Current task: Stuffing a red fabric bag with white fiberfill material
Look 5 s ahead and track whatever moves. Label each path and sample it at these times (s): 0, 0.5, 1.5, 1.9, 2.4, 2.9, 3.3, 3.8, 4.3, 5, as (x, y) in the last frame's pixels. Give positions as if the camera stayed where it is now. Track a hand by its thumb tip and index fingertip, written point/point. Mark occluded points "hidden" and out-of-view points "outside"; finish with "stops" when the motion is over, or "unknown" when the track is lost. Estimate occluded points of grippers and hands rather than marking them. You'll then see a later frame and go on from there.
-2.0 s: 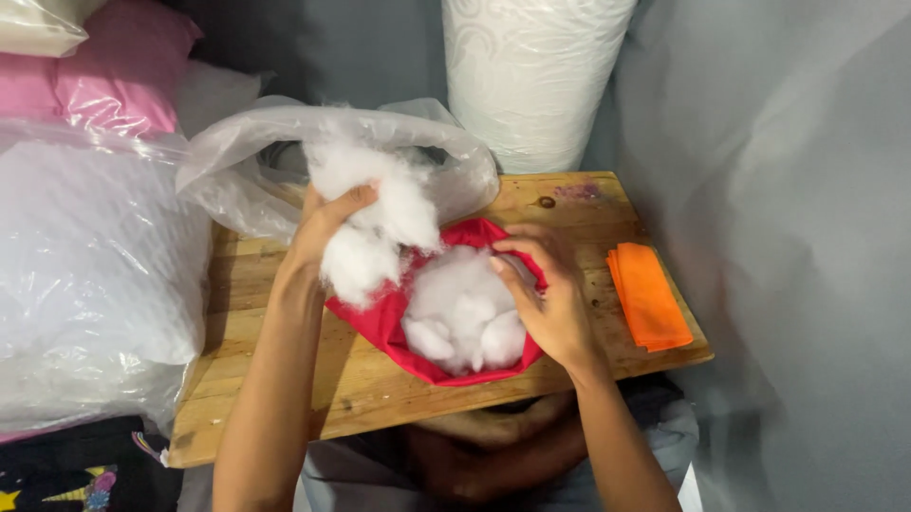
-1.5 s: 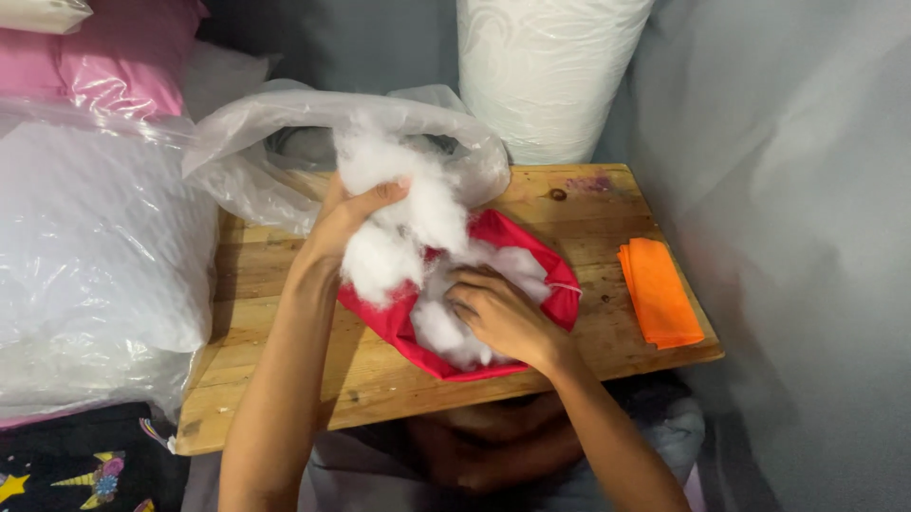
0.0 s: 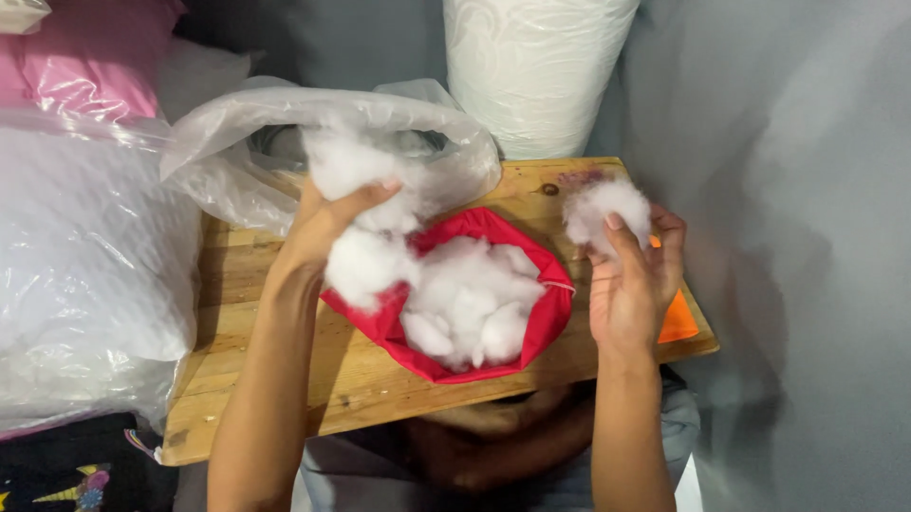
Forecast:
white fiberfill clump: (366, 216) (369, 218) (412, 238) (454, 266) (460, 260) (469, 276) (470, 258) (467, 253) (382, 207) (373, 205)
left hand: (404, 185)/(369, 150) (412, 188)/(383, 151) (446, 230)/(442, 202) (477, 303)/(482, 219) (456, 250)/(465, 223) (472, 292)/(482, 221) (453, 254)/(458, 233) (452, 248)/(438, 231) (365, 191)/(360, 174) (359, 191)/(356, 171)
right hand: (613, 213)/(643, 207) (501, 281)/(492, 273) (505, 266)/(502, 241) (464, 267)/(492, 197) (500, 256)/(520, 234) (514, 263)/(507, 230) (541, 258)/(526, 230) (528, 254)/(524, 230) (600, 245)/(622, 207) (485, 255)/(468, 242)

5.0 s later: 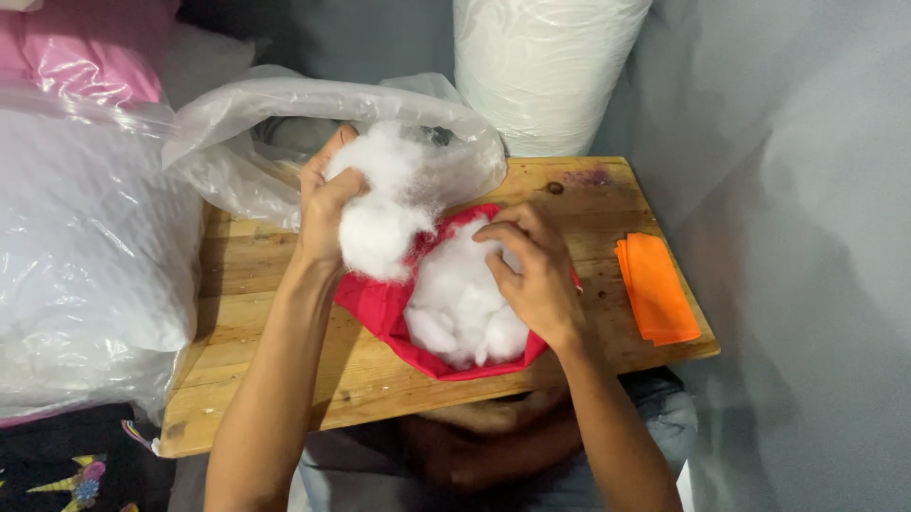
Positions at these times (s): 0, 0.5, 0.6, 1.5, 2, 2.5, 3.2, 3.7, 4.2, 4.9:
white fiberfill clump: (382, 199) (391, 204) (393, 206) (468, 259) (464, 265) (469, 259) (471, 251) (420, 206) (414, 200) (421, 209)
left hand: (368, 185)/(365, 164) (377, 190)/(372, 171) (382, 193)/(379, 172) (482, 249)/(476, 237) (480, 258)/(460, 243) (492, 280)/(481, 208) (468, 240)/(465, 237) (418, 183)/(415, 181) (402, 160)/(408, 177) (418, 180)/(428, 191)
right hand: (493, 253)/(477, 239) (451, 268)/(448, 257) (452, 267)/(449, 255) (519, 244)/(519, 222) (465, 272)/(473, 225) (514, 240)/(527, 217) (505, 248)/(510, 214) (677, 242)/(684, 212) (506, 279)/(492, 259) (484, 290)/(478, 290)

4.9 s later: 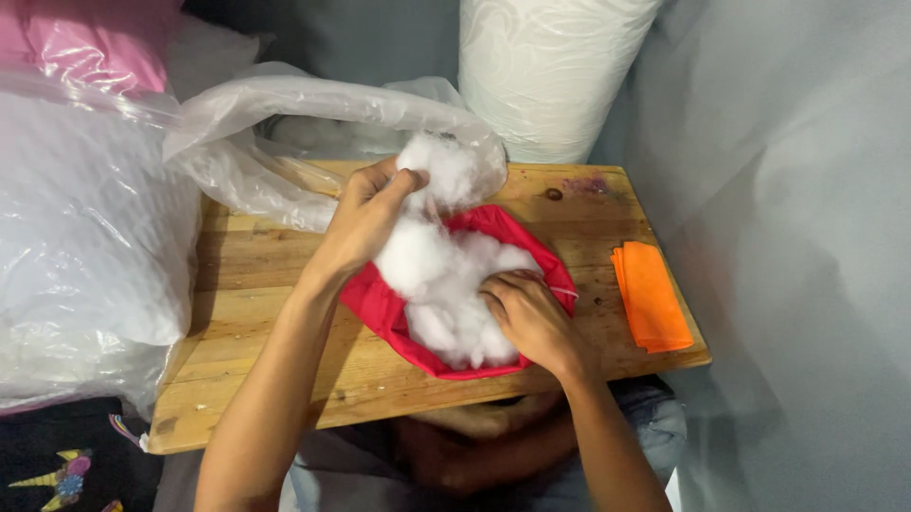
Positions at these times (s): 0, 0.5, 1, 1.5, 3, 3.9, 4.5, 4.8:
white fiberfill clump: (427, 210) (444, 284) (375, 296) (402, 249) (488, 245) (494, 252) (414, 165) (443, 190)
left hand: (424, 182)/(434, 193) (476, 261)/(486, 275) (453, 238)/(460, 246) (413, 141)/(432, 169) (495, 246)/(487, 239) (499, 261)/(495, 247) (441, 168)/(435, 187) (469, 202)/(459, 223)
right hand: (484, 293)/(478, 293) (482, 283)/(506, 219) (491, 312)/(491, 300) (468, 360)/(463, 351) (560, 250)/(548, 243) (486, 276)/(499, 248) (620, 265)/(621, 233) (535, 266)/(536, 236)

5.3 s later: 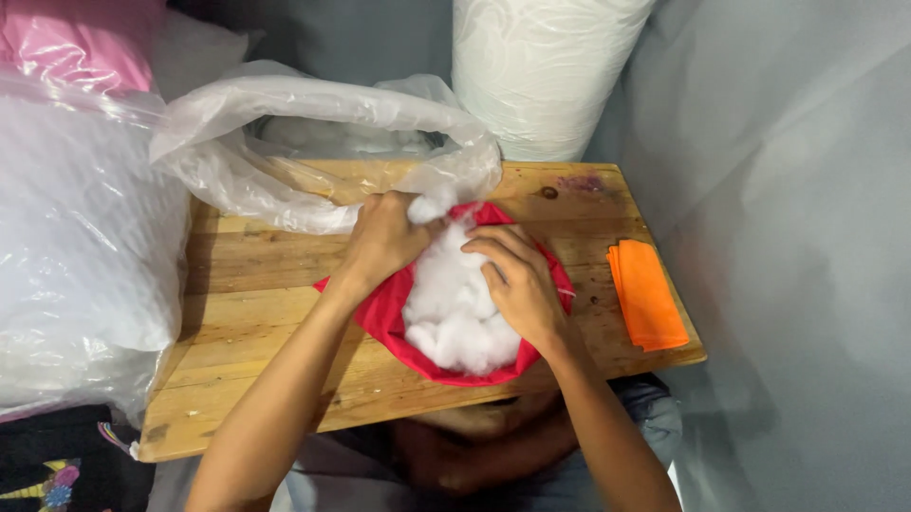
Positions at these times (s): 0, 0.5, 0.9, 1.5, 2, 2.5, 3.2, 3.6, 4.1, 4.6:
white fiberfill clump: (431, 202) (429, 197) (429, 200) (432, 203) (432, 201) (432, 194) (472, 225) (483, 243) (416, 197) (461, 257)
left hand: (447, 225)/(431, 208) (436, 219)/(425, 212) (435, 219)/(428, 213) (441, 225)/(428, 210) (441, 224)/(430, 209) (465, 222)/(439, 202) (480, 243)/(476, 239) (478, 263)/(473, 228) (437, 179)/(430, 150) (450, 281)/(471, 245)
right hand: (483, 261)/(461, 251) (495, 258)/(487, 226) (503, 278)/(493, 256) (426, 296)/(420, 283) (430, 341)/(425, 291) (429, 306)/(426, 282) (508, 251)/(516, 234) (493, 256)/(492, 249) (624, 236)/(653, 216) (561, 257)/(584, 232)

